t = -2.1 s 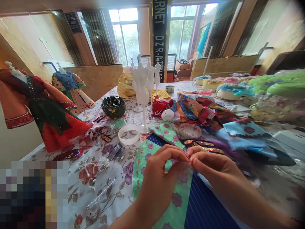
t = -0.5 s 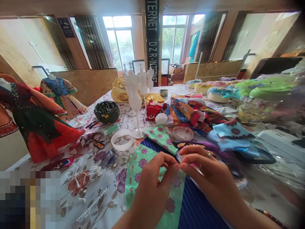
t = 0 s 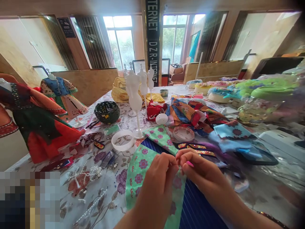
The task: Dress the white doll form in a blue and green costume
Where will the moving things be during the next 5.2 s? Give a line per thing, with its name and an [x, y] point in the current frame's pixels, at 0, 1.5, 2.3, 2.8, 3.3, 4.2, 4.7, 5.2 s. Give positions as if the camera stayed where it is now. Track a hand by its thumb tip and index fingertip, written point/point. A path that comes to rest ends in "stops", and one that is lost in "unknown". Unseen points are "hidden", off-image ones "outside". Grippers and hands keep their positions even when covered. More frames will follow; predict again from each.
small pink and white cutter: [190, 164] [188, 166] [192, 167] [195, 168] [196, 172] [191, 169] stops
left hand: [175, 162]/[179, 172] [172, 185]/[181, 174] [171, 159]/[174, 172] [176, 158]/[177, 170] [176, 160]/[178, 172] [173, 161]/[176, 171] [176, 164]/[177, 174] [175, 161]/[176, 171]
right hand: [180, 161]/[181, 172] [178, 163]/[177, 172] [179, 158]/[177, 170] [183, 165]/[179, 164] [180, 168]/[177, 168] [178, 169]/[174, 169] [178, 167]/[176, 170] [178, 162]/[173, 166]

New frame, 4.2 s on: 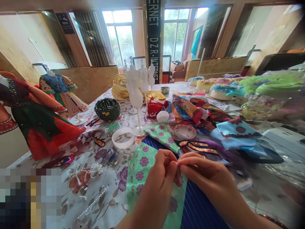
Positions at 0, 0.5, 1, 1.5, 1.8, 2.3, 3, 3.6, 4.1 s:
left hand: [175, 159]/[178, 169] [178, 161]/[179, 172] [177, 159]/[178, 169] [171, 156]/[177, 168] [174, 168]/[176, 174] [177, 188]/[179, 176] [180, 189]/[177, 173] stops
right hand: [180, 167]/[177, 167] [180, 165]/[178, 168] [180, 160]/[174, 164] [178, 159]/[177, 164] [177, 170]/[181, 174] [177, 176]/[179, 181] [176, 175]/[177, 180] [177, 175]/[179, 169] [175, 172]/[174, 169]

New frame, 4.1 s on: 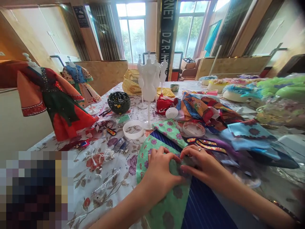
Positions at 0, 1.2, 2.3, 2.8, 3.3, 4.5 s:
white tape roll: [133, 130] [133, 130] [131, 128] [135, 121] [184, 141] [182, 142]
small pink and white cutter: hidden hidden [192, 164] [198, 164] [204, 162] [208, 160]
left hand: [186, 180]/[183, 164] [118, 184]/[124, 178] [145, 137]/[140, 135] [140, 129]/[139, 127] [196, 146]/[190, 138] [197, 155]/[195, 142]
right hand: [181, 164]/[181, 161] [183, 167]/[179, 168] [182, 162]/[183, 167] [186, 159]/[185, 163] [200, 148]/[195, 140] [200, 145]/[199, 148]

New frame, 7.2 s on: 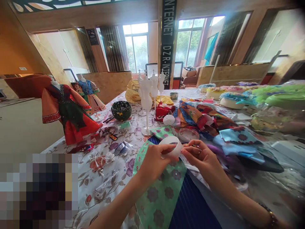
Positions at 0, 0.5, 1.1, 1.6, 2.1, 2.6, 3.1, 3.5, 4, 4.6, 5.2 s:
white tape roll: [170, 147] [168, 144] [150, 129] [139, 134] stops
small pink and white cutter: hidden hidden [184, 160] [185, 161] hidden hidden hidden hidden [195, 170] [196, 164] [196, 164]
left hand: [178, 158]/[181, 147] [180, 157]/[175, 164] [157, 136]/[155, 140] [142, 141]/[147, 138] [114, 149]/[114, 152] [105, 164]/[101, 172] [103, 163]/[101, 171] [115, 162]/[111, 167] [174, 161]/[172, 166] [181, 159]/[181, 165] [181, 160]/[183, 164]
right hand: [183, 151]/[189, 146] [180, 156]/[187, 148] [181, 152]/[182, 149] [182, 148]/[182, 150] [182, 151]/[181, 151] [182, 152]/[181, 151] [182, 151]/[181, 150] [182, 153]/[179, 151] [178, 166]/[174, 164] [181, 158]/[179, 163] [181, 157]/[180, 162]

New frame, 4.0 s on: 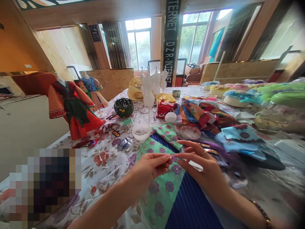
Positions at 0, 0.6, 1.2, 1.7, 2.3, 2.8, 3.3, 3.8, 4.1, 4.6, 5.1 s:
small pink and white cutter: [195, 165] [196, 160] [196, 160] hidden hidden hidden [191, 161] [193, 166] [192, 165] [192, 162] [190, 167]
left hand: [174, 156]/[173, 161] [181, 154]/[181, 160] [182, 155]/[183, 160] [180, 152]/[181, 158] [175, 148]/[175, 153] [115, 139]/[116, 141] [107, 151]/[110, 149] [109, 150]/[110, 148] [123, 141]/[124, 139] [176, 160]/[180, 162] [179, 165]/[180, 165]
right hand: [179, 161]/[174, 159] [182, 154]/[180, 158] [182, 153]/[181, 158] [182, 150]/[181, 155] [181, 150]/[179, 158] [181, 149]/[179, 159] [177, 159]/[176, 163] [179, 171]/[179, 174] [179, 166]/[180, 172] [178, 160]/[178, 162] [179, 164]/[176, 161]

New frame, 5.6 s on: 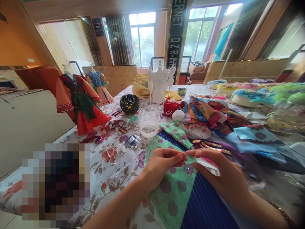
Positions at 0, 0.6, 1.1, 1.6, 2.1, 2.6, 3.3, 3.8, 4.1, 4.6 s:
small pink and white cutter: [208, 165] [209, 172] [209, 172] [209, 174] [206, 171] [203, 163] [200, 153] [199, 153] [201, 155] [213, 154]
left hand: [187, 155]/[187, 157] [187, 155]/[189, 159] [185, 154]/[187, 160] [186, 155]/[188, 160] [184, 147]/[181, 155] [177, 144]/[178, 145] [174, 152]/[185, 150] [175, 154]/[185, 154] [177, 147]/[179, 150] [193, 138]/[199, 151]
right hand: [192, 164]/[192, 155] [193, 170]/[191, 159] [193, 168]/[191, 159] [192, 169]/[190, 161] [188, 171]/[190, 158] [199, 158]/[191, 148] [202, 156]/[189, 150] [207, 153]/[191, 149] [204, 148]/[194, 143] [196, 148]/[194, 150]

